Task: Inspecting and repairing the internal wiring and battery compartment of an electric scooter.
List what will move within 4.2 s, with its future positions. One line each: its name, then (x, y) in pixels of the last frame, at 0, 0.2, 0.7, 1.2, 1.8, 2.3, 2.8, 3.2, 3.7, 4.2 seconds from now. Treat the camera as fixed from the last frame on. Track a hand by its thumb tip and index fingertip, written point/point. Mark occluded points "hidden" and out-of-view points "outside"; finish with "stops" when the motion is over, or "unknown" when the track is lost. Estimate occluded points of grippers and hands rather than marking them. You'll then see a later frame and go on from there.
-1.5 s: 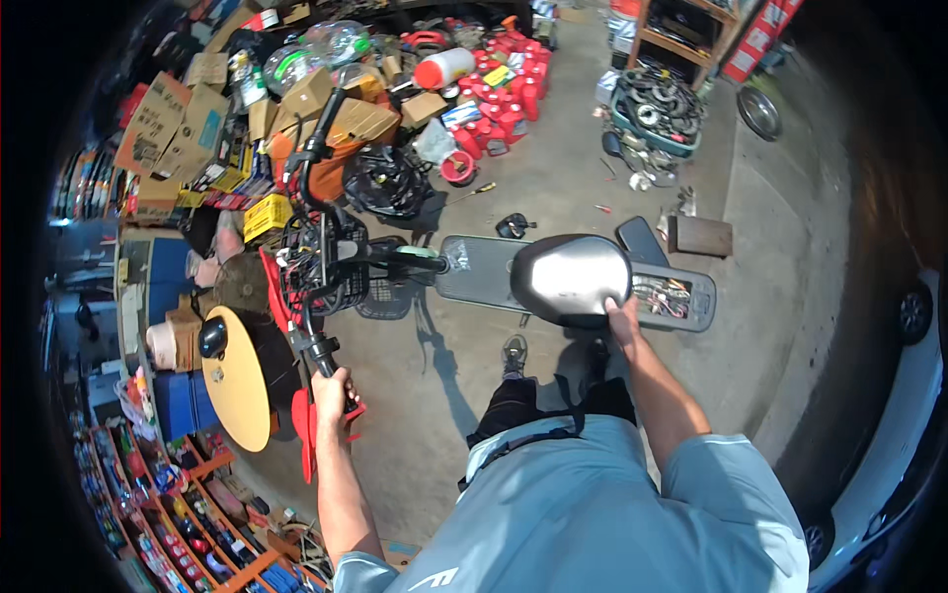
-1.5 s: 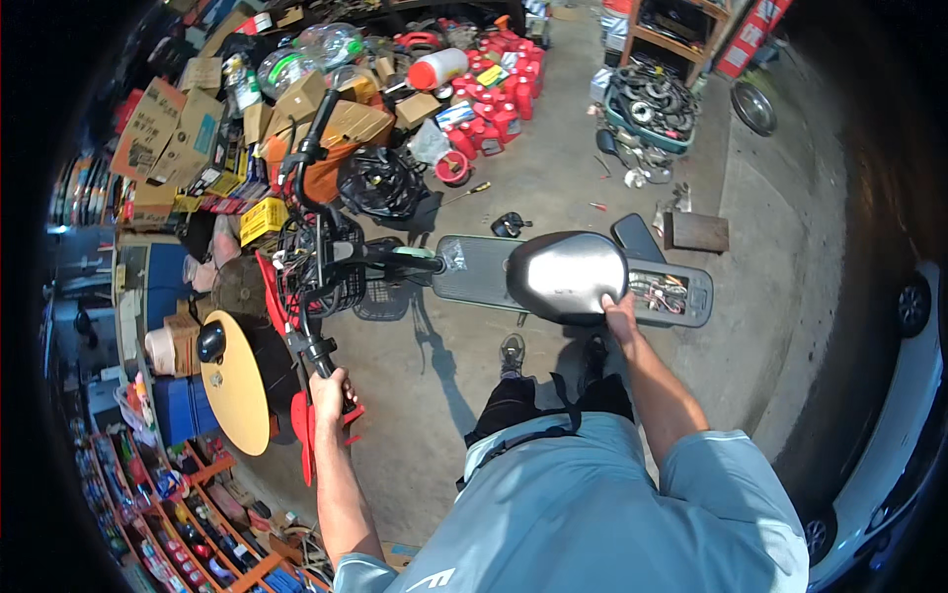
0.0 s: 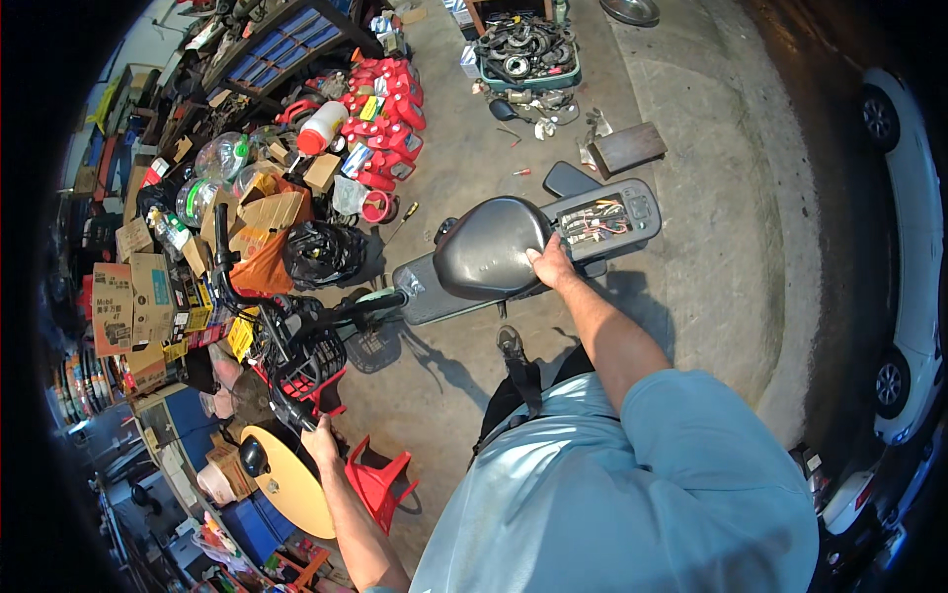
green and black electric scooter: (447, 271) (444, 277) (433, 294) (432, 298) (428, 299) (400, 307) (387, 315) (390, 309) (390, 315) (385, 317)
multicolored wire bundle with connectors: (595, 222) (595, 222) (582, 230) (583, 237) (575, 238) (536, 249) (514, 261) (523, 251) (520, 262) (503, 264)
left hand: (326, 415)/(324, 416) (329, 414)/(326, 418) (339, 417)/(305, 442) (341, 422)/(321, 440) (342, 423)/(325, 431) (325, 441)/(310, 445) (314, 441)/(308, 446) (315, 434)/(310, 437) (331, 439)/(326, 441) (305, 439)/(299, 438)
right hand: (526, 252)/(559, 232) (529, 253)/(557, 235) (539, 244)/(554, 227) (542, 242)/(557, 228) (533, 250)/(553, 232) (510, 269)/(528, 247) (494, 269)/(512, 252) (499, 259)/(517, 246) (503, 269)/(517, 249) (493, 262)/(509, 247)

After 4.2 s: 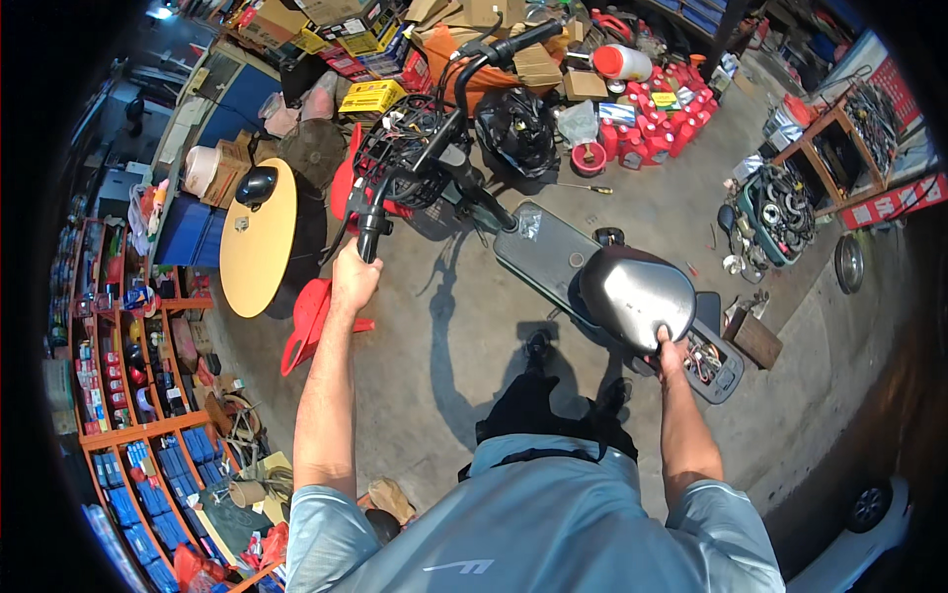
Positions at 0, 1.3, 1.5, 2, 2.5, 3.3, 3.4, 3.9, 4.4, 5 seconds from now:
left hand: (375, 262)/(368, 254) (395, 221)/(390, 221) (401, 217)/(396, 221) (404, 204)/(398, 214) (409, 204)/(403, 215) (408, 216)/(403, 227) (407, 216)/(402, 227) (406, 214)/(400, 223) (392, 232)/(387, 234) (377, 295)/(372, 290)
right hand: (661, 326)/(674, 328) (639, 472)/(638, 470) (637, 469)/(635, 469) (631, 471)/(626, 475) (626, 465)/(620, 466) (631, 460)/(631, 457) (630, 463)/(632, 459) (632, 463)/(633, 464) (634, 460)/(636, 458) (645, 457)/(643, 457)

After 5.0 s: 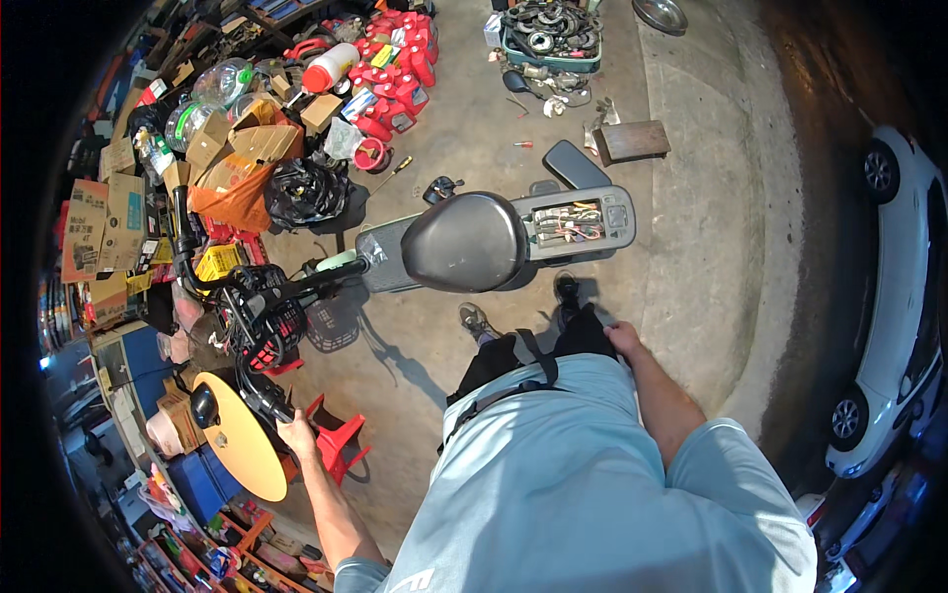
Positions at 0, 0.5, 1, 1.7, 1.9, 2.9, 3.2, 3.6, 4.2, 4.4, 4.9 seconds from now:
green and black electric scooter: (412, 252) (412, 250) (406, 249) (414, 249) (415, 250) (463, 260) stops
left hand: (299, 409)/(293, 409) (299, 408)/(296, 409) (293, 409)/(287, 408) (290, 423)/(288, 423) (290, 425)/(289, 425) (351, 444)/(362, 438) (517, 370)/(514, 369) (566, 247)/(562, 229) (575, 240)/(567, 224) (576, 233)/(566, 221) (563, 211)/(559, 210)
right hand: (603, 330)/(604, 329) (600, 328)/(601, 330) (600, 326)/(602, 328) (645, 311)/(644, 311) (638, 306)/(636, 307) (661, 264)/(662, 266) (629, 204)/(632, 192) (604, 193)/(604, 184) (605, 188)/(607, 180) stops

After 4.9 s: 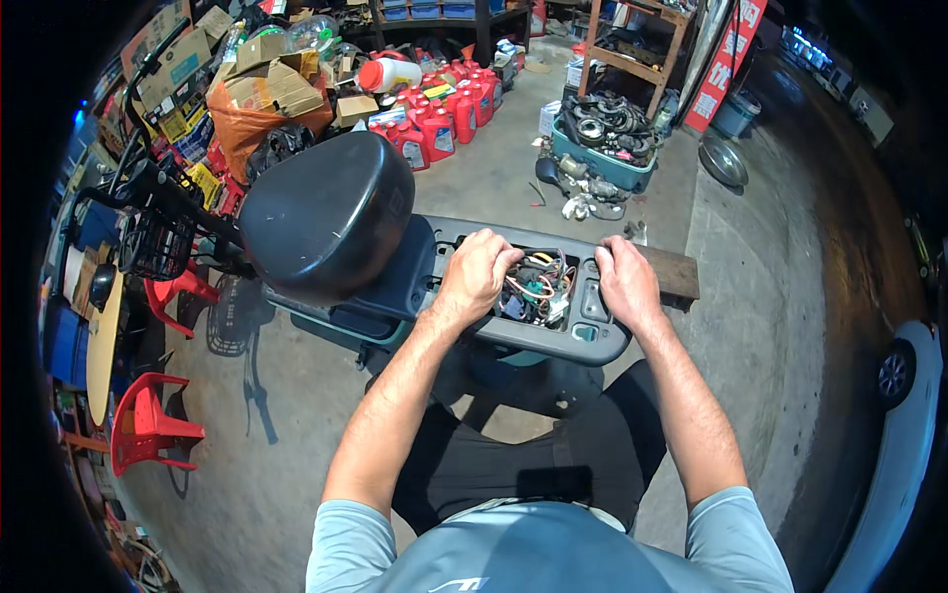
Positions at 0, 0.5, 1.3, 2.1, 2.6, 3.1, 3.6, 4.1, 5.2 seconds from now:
left hand: (514, 257)/(509, 258) (510, 248)/(509, 253) (506, 236)/(501, 254) (515, 252)/(502, 254) (508, 237)/(507, 248) (509, 239)/(508, 246) (507, 237)/(508, 244) (514, 251)/(508, 247) (484, 285)/(490, 261)

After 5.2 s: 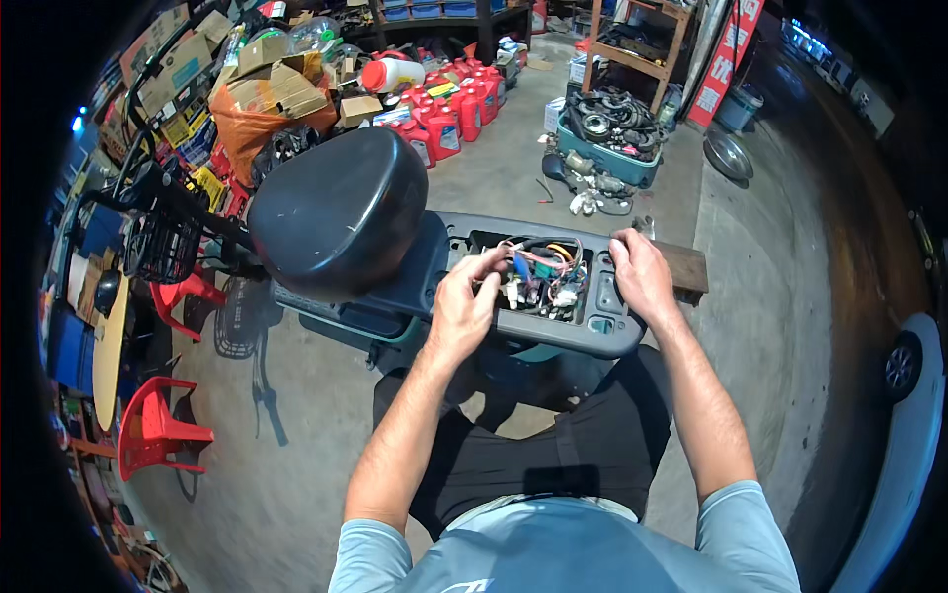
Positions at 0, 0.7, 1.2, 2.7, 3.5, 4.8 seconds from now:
left hand: (498, 280)/(504, 255) (488, 276)/(503, 243) (500, 281)/(503, 244) (517, 298)/(510, 272) (521, 313)/(519, 298) (517, 304)/(512, 298)
right hand: (615, 243)/(618, 240) (570, 303)/(590, 224) (568, 276)/(577, 222) (582, 258)/(581, 225) (580, 259)/(579, 227) (583, 263)/(571, 244)

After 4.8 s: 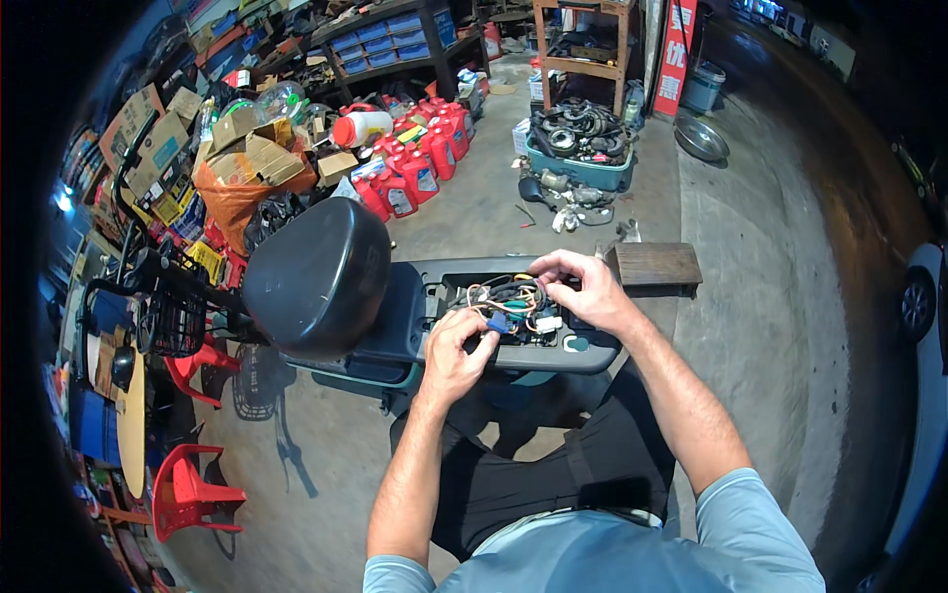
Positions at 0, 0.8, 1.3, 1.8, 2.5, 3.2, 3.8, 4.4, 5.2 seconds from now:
left hand: (495, 336)/(489, 331) (495, 332)/(488, 328) (492, 333)/(484, 331) (492, 332)/(485, 323) (494, 336)/(487, 309) (498, 329)/(495, 319) (493, 335)/(489, 328) (481, 327)/(479, 323) (471, 314)/(472, 313)
right hand: (549, 286)/(534, 270) (544, 286)/(535, 277) (542, 287)/(533, 284) (542, 288)/(536, 283) (546, 281)/(539, 270) (554, 277)/(548, 266) (553, 276)/(547, 266) (551, 276)/(548, 266) (557, 267)/(554, 258)

